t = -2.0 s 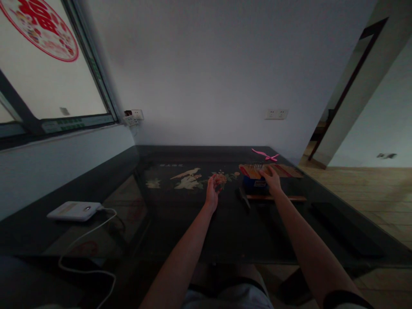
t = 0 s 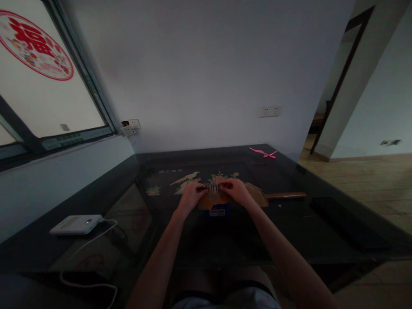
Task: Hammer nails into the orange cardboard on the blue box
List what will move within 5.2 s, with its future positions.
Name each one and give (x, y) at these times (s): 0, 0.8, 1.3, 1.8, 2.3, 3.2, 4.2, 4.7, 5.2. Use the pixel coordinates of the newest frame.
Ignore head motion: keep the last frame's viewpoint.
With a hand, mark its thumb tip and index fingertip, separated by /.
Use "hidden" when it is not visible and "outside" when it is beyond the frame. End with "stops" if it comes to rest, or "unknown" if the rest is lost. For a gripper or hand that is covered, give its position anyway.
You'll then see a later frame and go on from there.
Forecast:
metal nail: hidden hidden hidden (209, 188) (194, 181) (168, 207) hidden hidden hidden
metal nail: hidden hidden hidden (216, 182) (215, 182) (171, 215) hidden hidden hidden
left hand: (207, 190)/(208, 191) (207, 190)/(206, 191) (208, 190)/(207, 192) (207, 190)/(207, 192) (193, 181)/(194, 183) (167, 207)/(167, 204) (165, 206)/(168, 203) (165, 206)/(168, 203) (166, 198)/(170, 196)
right hand: (223, 188)/(218, 184) (218, 187)/(218, 188) (219, 183)/(219, 186) (215, 180)/(217, 184) (216, 181)/(217, 185) (173, 217)/(173, 217) (171, 209)/(171, 204) (169, 209)/(165, 206) (209, 226)/(200, 226)

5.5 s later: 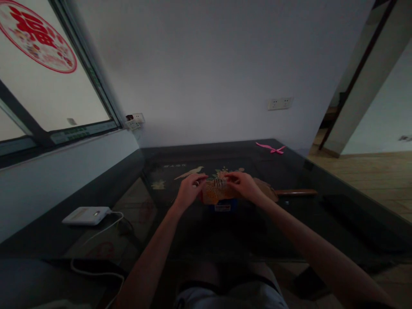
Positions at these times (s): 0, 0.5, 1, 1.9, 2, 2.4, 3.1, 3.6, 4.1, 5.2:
metal nail: hidden hidden (217, 183) (172, 201) (172, 200) (171, 199) hidden hidden hidden hidden
metal nail: hidden hidden (220, 182) (192, 202) (176, 224) (178, 201) hidden hidden hidden hidden
left hand: (204, 182)/(207, 180) (216, 186)/(216, 187) (217, 185)/(217, 185) (169, 201)/(166, 208) (170, 201)/(167, 207) (170, 199)/(167, 202) (168, 200)/(166, 201) stops
right hand: (228, 183)/(223, 178) (220, 184)/(218, 185) (220, 178)/(220, 182) (192, 204)/(193, 205) (179, 222)/(178, 222) (176, 201)/(178, 197) (177, 202)/(179, 197) (177, 203)/(179, 199) (178, 198)/(180, 193) unknown

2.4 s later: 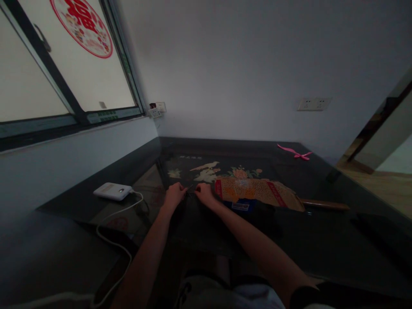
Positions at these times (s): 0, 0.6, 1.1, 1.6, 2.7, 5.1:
orange cardboard: (254, 191) (254, 191) (254, 191) (254, 191) (254, 191) (267, 193)
left hand: (186, 189)/(183, 191) (184, 189)/(182, 190) (184, 190)/(183, 191) (184, 190)/(183, 191) (183, 191)/(183, 191) (251, 208)/(255, 179)

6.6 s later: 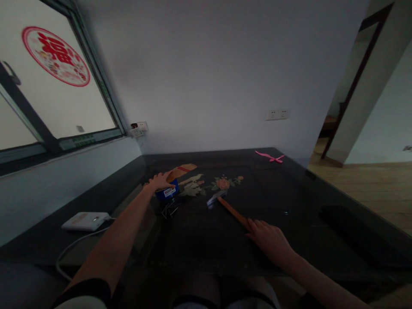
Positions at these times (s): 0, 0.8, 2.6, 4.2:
wooden-handled hammer: (236, 214) (209, 203) (193, 195) (193, 195)
left hand: (175, 186)/(171, 170) (175, 187)/(171, 171) (222, 193)/(224, 188) unknown
right hand: (251, 234)/(248, 222) (218, 218)/(214, 206) (214, 190)/(212, 184) (211, 195)/(209, 192)

